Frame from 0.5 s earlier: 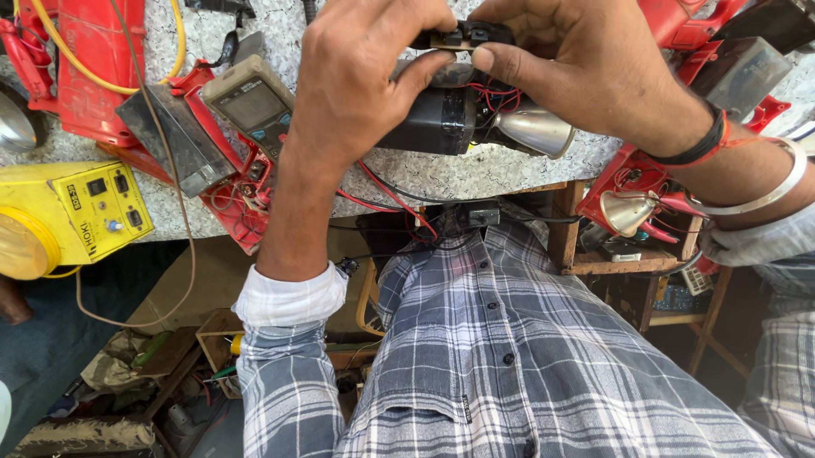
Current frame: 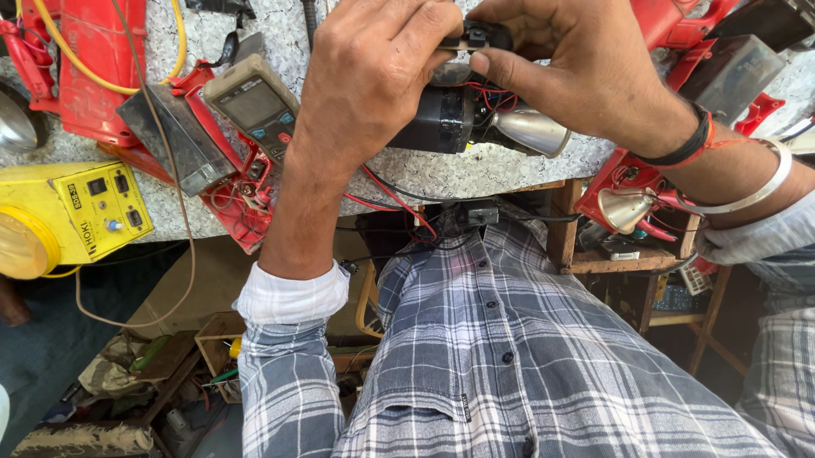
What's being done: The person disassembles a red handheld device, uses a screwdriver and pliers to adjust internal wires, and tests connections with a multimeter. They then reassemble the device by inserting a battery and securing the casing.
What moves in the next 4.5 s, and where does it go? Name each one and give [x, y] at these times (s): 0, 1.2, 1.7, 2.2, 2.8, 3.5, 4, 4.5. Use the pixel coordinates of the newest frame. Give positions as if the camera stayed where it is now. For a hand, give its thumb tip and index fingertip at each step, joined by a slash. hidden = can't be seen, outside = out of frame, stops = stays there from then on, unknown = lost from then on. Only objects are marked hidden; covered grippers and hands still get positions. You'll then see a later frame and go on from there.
black flashlight body with battery and reflector: [456, 112] [472, 115] [478, 83] [481, 94] [442, 107] stops
left hand: [440, 55]/[445, 29] [439, 50]/[444, 23] [458, 83]/[433, 33] [450, 77]/[436, 34] [469, 156]/[469, 124] [476, 132]/[464, 113] [479, 121]/[446, 86] [406, 123]/[311, 76]
right hand: [477, 66]/[475, 29] [473, 60]/[463, 16] unknown

